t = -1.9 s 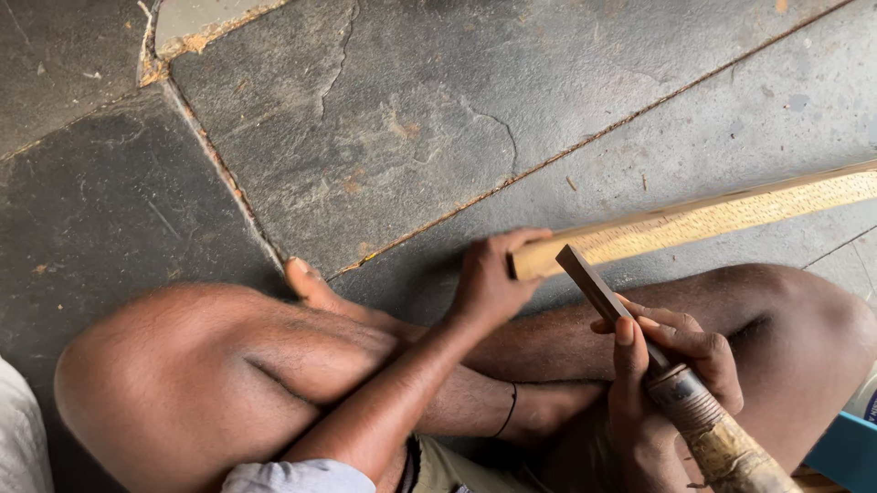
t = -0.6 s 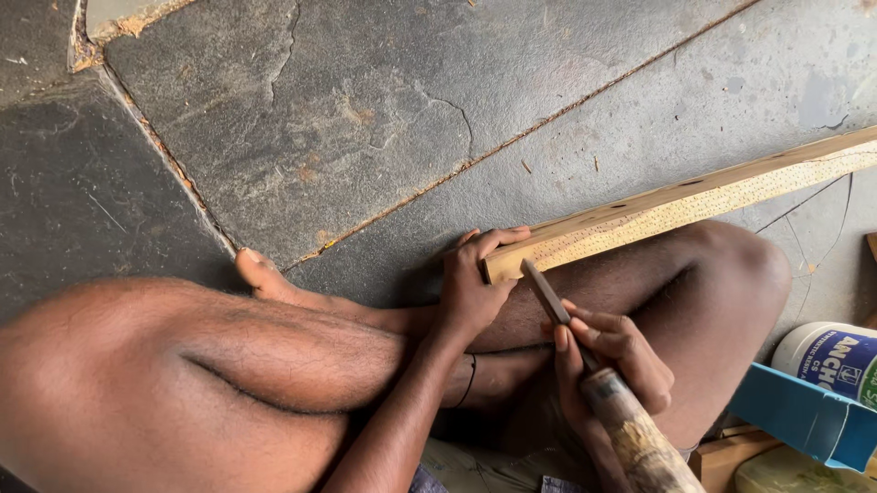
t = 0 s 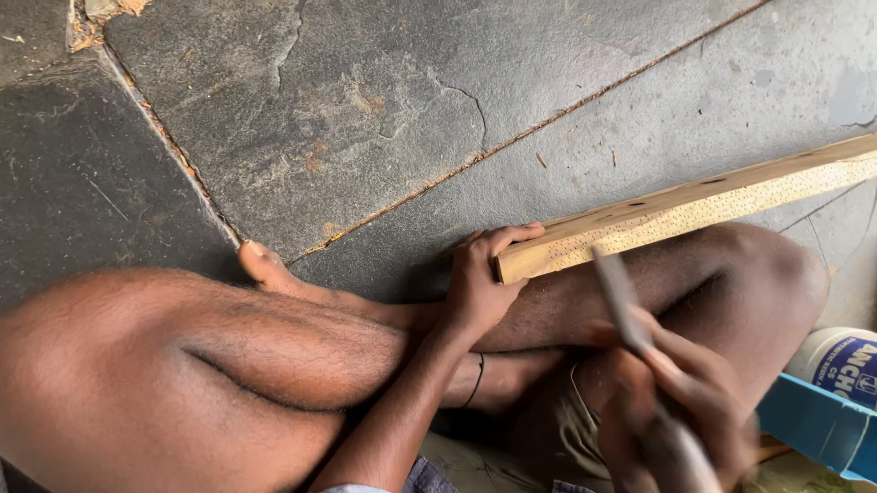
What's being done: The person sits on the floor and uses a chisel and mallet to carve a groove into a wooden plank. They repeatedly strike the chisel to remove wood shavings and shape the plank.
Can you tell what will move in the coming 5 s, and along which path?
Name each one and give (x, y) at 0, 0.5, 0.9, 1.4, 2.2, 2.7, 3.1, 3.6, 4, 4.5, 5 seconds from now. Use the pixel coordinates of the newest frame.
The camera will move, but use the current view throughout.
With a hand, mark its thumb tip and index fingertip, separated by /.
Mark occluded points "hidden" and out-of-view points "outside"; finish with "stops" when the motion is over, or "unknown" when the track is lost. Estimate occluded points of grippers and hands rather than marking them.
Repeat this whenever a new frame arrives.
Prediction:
wooden-handled chisel: (669, 441) (663, 426) (651, 411) (592, 351) (628, 370) (675, 440) (667, 445) (623, 394) (642, 406) (634, 398) (633, 381)
right hand: (613, 342)/(629, 343) (605, 337)/(626, 318) (603, 333)/(618, 320) (571, 308)/(583, 294) (597, 299)/(609, 302) (624, 322)/(631, 310) (587, 324)/(602, 307) (594, 328)/(602, 332) (611, 330)/(619, 330) (606, 328)/(623, 324) (607, 311)/(620, 310)

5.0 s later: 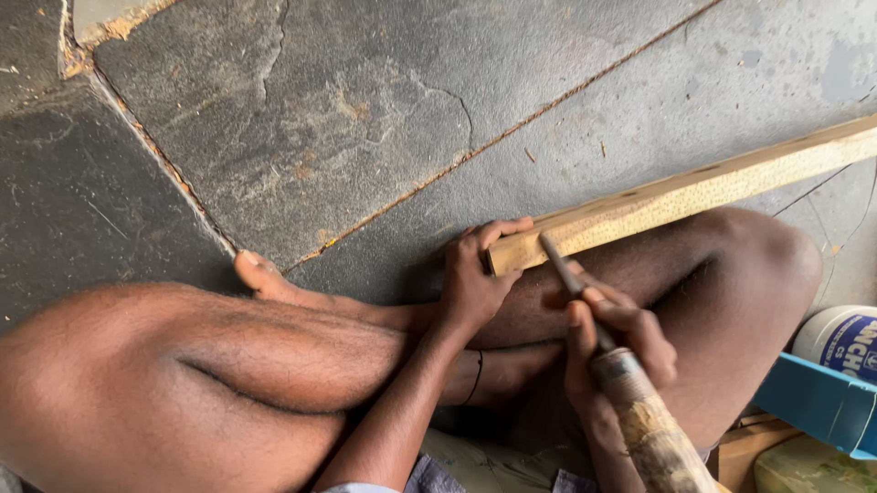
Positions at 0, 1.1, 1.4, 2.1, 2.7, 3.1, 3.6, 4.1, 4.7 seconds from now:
wooden-handled chisel: (619, 373) (617, 368) (609, 366) (615, 381) (615, 377) (618, 386) (640, 444) (584, 391) (593, 390)
long wooden plank: (685, 194) (683, 195) (682, 198) (679, 194) (676, 191) (674, 196) (669, 197) (665, 205) (657, 204)
right hand: (591, 304)/(604, 303) (590, 299)/(605, 302) (579, 298)/(595, 299) (583, 307)/(595, 316) (588, 323)/(604, 320) (590, 320)/(605, 330) (615, 337)/(603, 310) (551, 331)/(564, 322) (551, 318)/(569, 307)

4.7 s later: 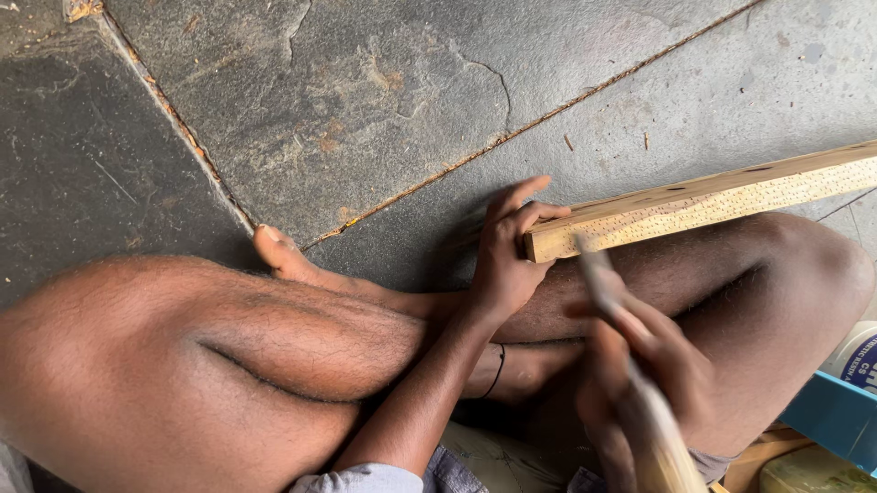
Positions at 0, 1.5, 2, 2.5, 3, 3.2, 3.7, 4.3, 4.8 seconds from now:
wooden-handled chisel: (641, 404) (628, 378) (641, 390) (681, 449) (645, 388) (704, 439) (671, 396) (678, 375) (694, 404)
long wooden plank: (708, 200) (711, 192) (710, 193) (716, 195) (723, 190) (726, 191) (733, 188) (727, 186) (724, 188)
right hand: (598, 323)/(617, 311) (593, 304)/(608, 297) (610, 324)/(623, 318) (608, 325)/(631, 306) (618, 328)/(634, 323) (651, 331)/(666, 318) (637, 324)/(651, 325) (636, 296)/(648, 294) (655, 314)/(662, 303)

